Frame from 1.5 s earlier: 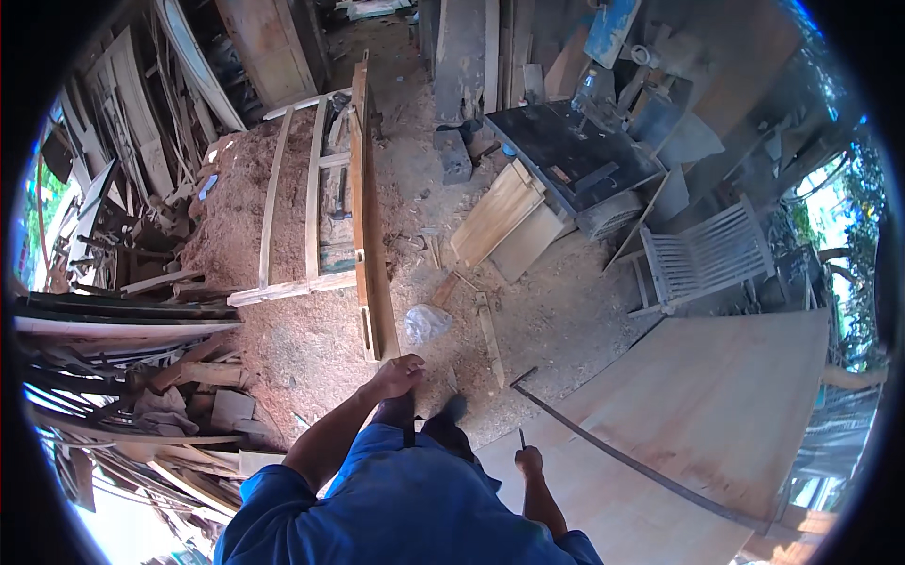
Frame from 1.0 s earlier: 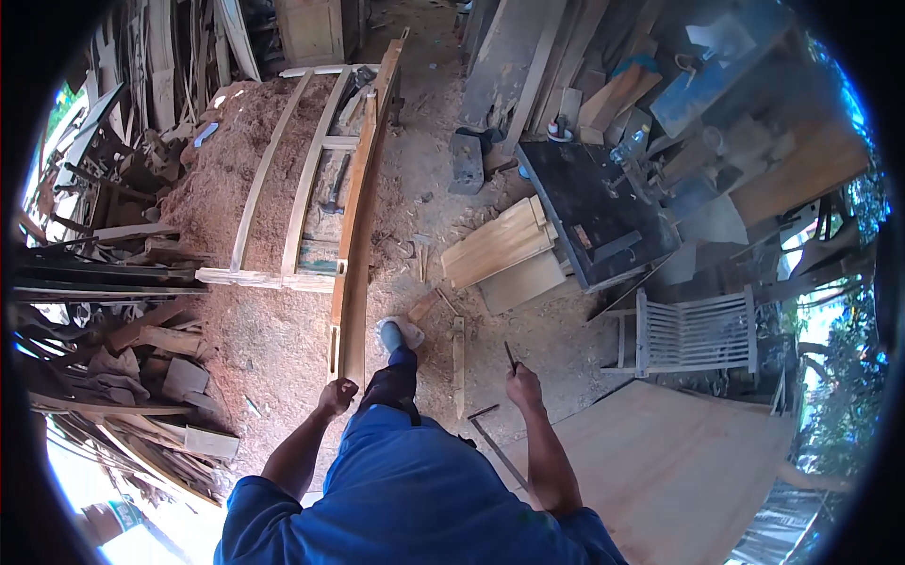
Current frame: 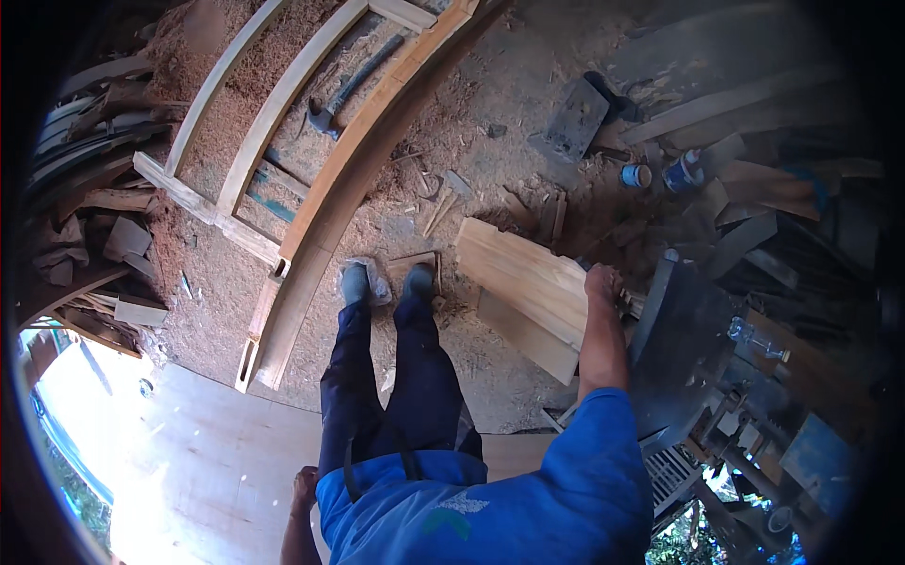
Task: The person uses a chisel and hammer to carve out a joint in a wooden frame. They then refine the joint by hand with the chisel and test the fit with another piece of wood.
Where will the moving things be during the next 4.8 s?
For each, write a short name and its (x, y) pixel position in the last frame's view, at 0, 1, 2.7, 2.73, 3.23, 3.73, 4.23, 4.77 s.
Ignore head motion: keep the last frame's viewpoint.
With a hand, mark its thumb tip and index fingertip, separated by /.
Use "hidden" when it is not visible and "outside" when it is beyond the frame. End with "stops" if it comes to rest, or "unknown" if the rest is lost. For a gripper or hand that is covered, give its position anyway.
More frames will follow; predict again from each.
light wooden board with mortise slots: (523, 271) (505, 408) (545, 350) (547, 354) (585, 365) (586, 387) (586, 384) (563, 407)
flat steel chisel: (594, 273) (564, 559) (570, 527) (571, 524) (589, 510) (642, 510) (671, 470) (661, 458)
left hand: (320, 472)/(316, 471) (449, 344)/(498, 360) (601, 361)/(596, 359) (603, 363)/(598, 361) (676, 389)/(677, 349) (667, 407)/(693, 397) (661, 435)/(711, 384) (657, 446)/(695, 391)
right hand: (596, 275)/(596, 274) (535, 560)/(565, 560) (553, 516)/(578, 510) (555, 513)/(578, 508) (581, 499)/(595, 497) (645, 506)/(652, 491) (674, 471)/(676, 463) (661, 470)/(666, 450)

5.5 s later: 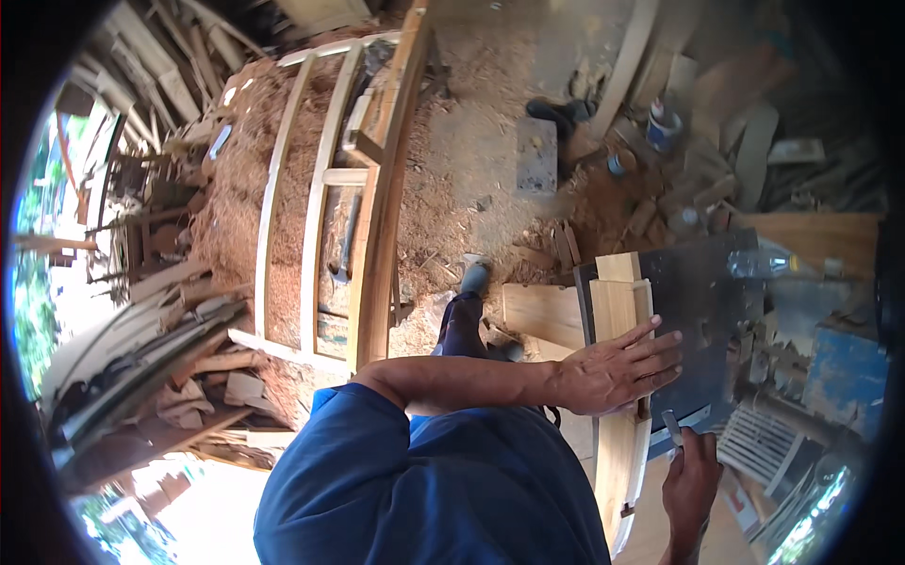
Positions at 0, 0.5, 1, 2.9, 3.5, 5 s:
light wooden board with mortise slots: (619, 403) (629, 427) stops
flat steel chisel: (676, 434) (602, 364) (328, 311) (298, 308) (655, 298) (672, 314)
claw hammer: (345, 247) (345, 247) (345, 247) (462, 222) (708, 462) (813, 376)
left hand: (641, 402)/(680, 367) (548, 442)/(564, 431) (375, 338)/(381, 330) (348, 327)/(345, 312) (651, 370)/(652, 358) (647, 370)/(651, 359)
right hand: (679, 458)/(684, 430) (560, 436)/(557, 425) (347, 323)/(332, 327) (424, 250)/(429, 226) (693, 474)/(708, 462) (784, 437)/(820, 400)

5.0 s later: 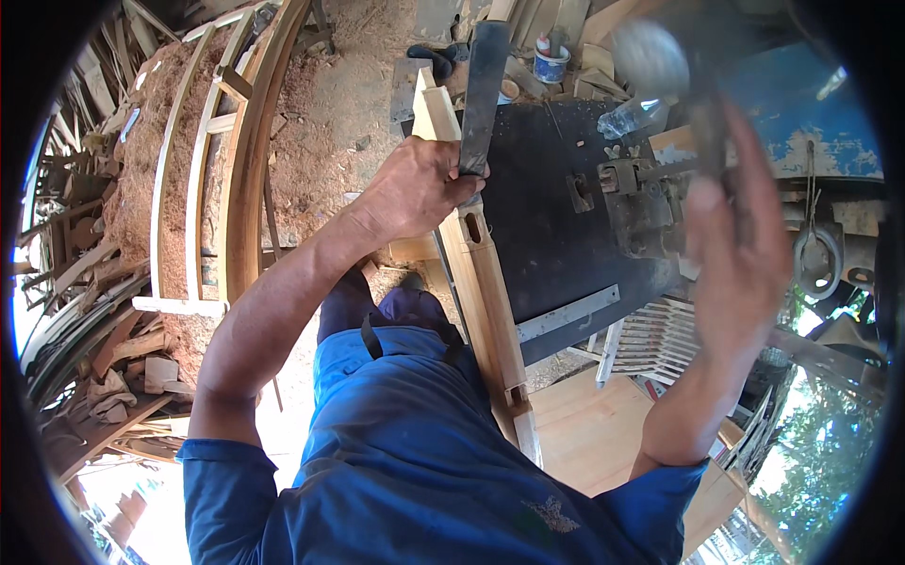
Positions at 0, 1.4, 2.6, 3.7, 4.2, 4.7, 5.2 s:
flat steel chisel: (481, 113) (485, 125) (487, 133) (502, 136) (500, 146) (476, 108) (476, 112)
claw hammer: (696, 99) (685, 37) (598, 77) (618, 36) (645, 43) (734, 85) (704, 63)
left hand: (469, 185)/(476, 177) (480, 192)/(452, 190) (479, 186)/(466, 176) (484, 196)/(472, 183) (490, 205)/(463, 196) (473, 181)/(453, 173) (472, 181)/(457, 176)
right hand: (695, 180)/(723, 113) (657, 75)/outside (650, 132)/(628, 60) (658, 130)/(637, 47) (663, 139)/(647, 50) (734, 157)/(747, 73) (724, 143)/(731, 49)

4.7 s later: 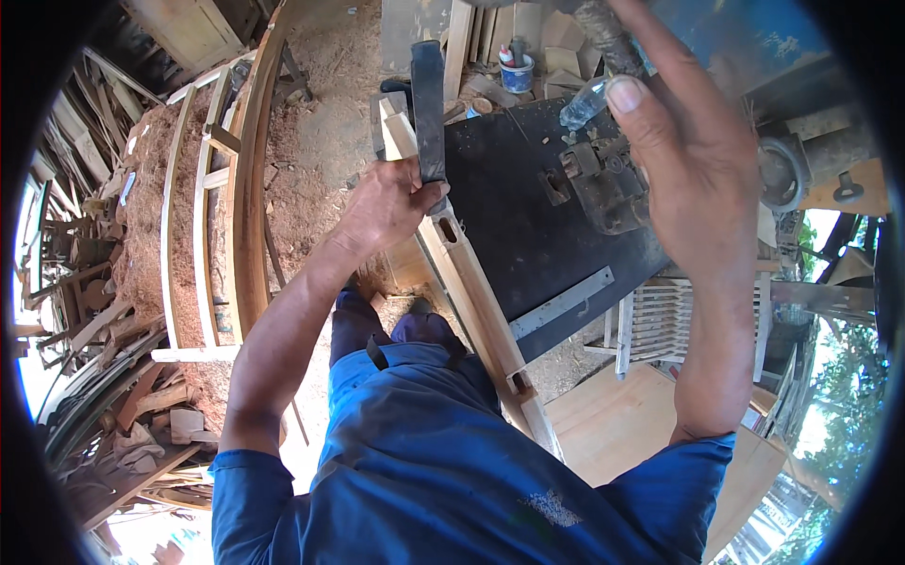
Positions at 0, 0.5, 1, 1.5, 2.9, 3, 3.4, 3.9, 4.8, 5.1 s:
light wooden board with mortise slots: (465, 277) (465, 277) (465, 277) (465, 277) (465, 277) (465, 277) (465, 277) (465, 277) (465, 277) (489, 323)
flat steel chisel: (430, 124) (432, 128) (446, 126) (439, 130) (446, 154) (444, 153) (428, 129) (457, 138) (434, 141) (501, 208)
claw hammer: (601, 28) (557, 21) (601, 17) (613, 27) (477, 66) (487, 26) (579, 15) (573, 33) (612, 200) (612, 404)
left hand: (439, 189)/(421, 186) (440, 190)/(427, 189) (448, 191)/(427, 190) (450, 195)/(423, 198) (449, 207)/(426, 205) (447, 206)/(424, 204) (452, 194)/(425, 193) (454, 195)/(445, 187) (456, 199)/(440, 192) (515, 283)/(513, 278)
right hand: (615, 87)/(618, 15) (590, 76)/outside (585, 25)/outside (622, 58)/outside (560, 130)/(518, 61) (553, 126)/(512, 51) (626, 103)/(618, 16) (614, 111)/(605, 31) (607, 273)/(631, 235) (593, 424)/(607, 436)

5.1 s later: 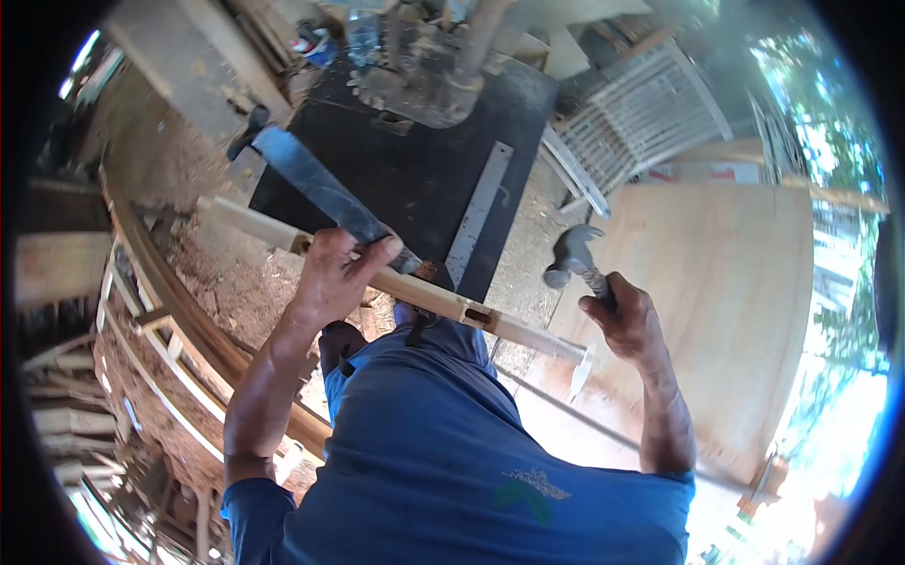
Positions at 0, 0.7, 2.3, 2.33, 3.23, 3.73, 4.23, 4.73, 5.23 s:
light wooden board with mortise slots: (410, 290) (447, 301) (358, 258) (362, 262) (400, 280) stops
flat steel chisel: (332, 198) (382, 230) (280, 281) (279, 277) (320, 200) (326, 198) (328, 201) (366, 222) (375, 221)
claw hammer: (587, 268) (601, 365) (564, 252) (565, 248) (554, 237) (552, 241) (537, 216) (346, 183) (353, 180)
left hand: (396, 244)/(395, 240) (423, 277)/(421, 282) (357, 290)/(344, 260) (356, 285)/(345, 263) (380, 244)/(374, 241) (379, 246)/(375, 239) (381, 255)/(377, 244) (387, 260)/(380, 247) (389, 264)/(383, 251)
right hand: (582, 299)/(605, 300) (594, 355)/(598, 346) (558, 277)/(571, 278) (559, 275)/(572, 276) (549, 267)/(562, 256) (547, 268)/(558, 256) (545, 243)/(545, 213) (439, 200)/(365, 134) (472, 199)/(388, 151)

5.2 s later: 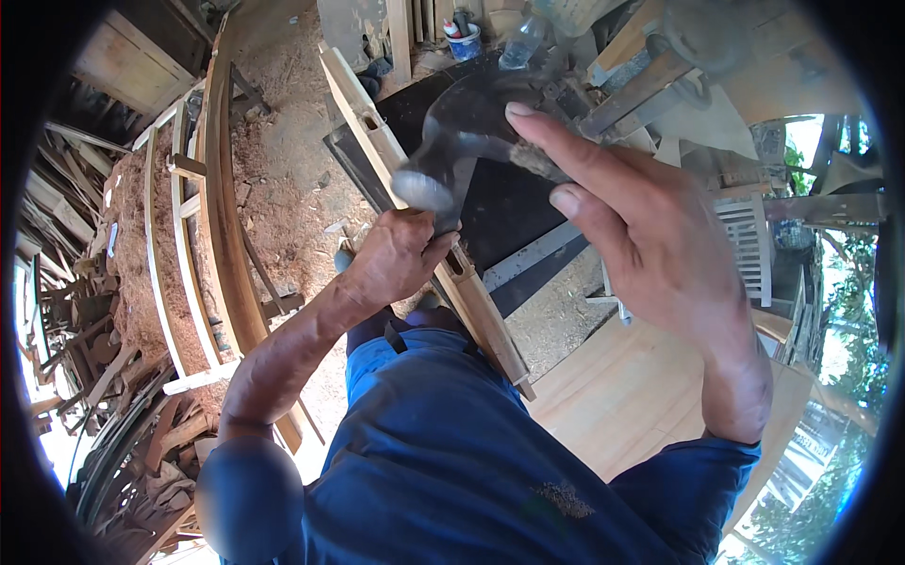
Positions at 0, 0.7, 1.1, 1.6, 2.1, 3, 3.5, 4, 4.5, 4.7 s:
flat steel chisel: (455, 195) (432, 168) (445, 177) (455, 178) (455, 181) (433, 167) (455, 189) (460, 192) (452, 198) (461, 200)
claw hammer: (495, 130) (596, 124) (593, 105) (530, 102) (534, 89) (579, 114) (573, 102) (497, 140) (502, 138) (489, 141)
right hand: (576, 201)/(535, 126) (641, 208)/(630, 114) (639, 176)/(630, 79) (587, 180)/(562, 88) (583, 185)/(557, 86) (614, 195)/(610, 76) (619, 183)/(631, 79) (573, 207)/(528, 141) (567, 208)/(526, 135) (566, 211)/(519, 145)

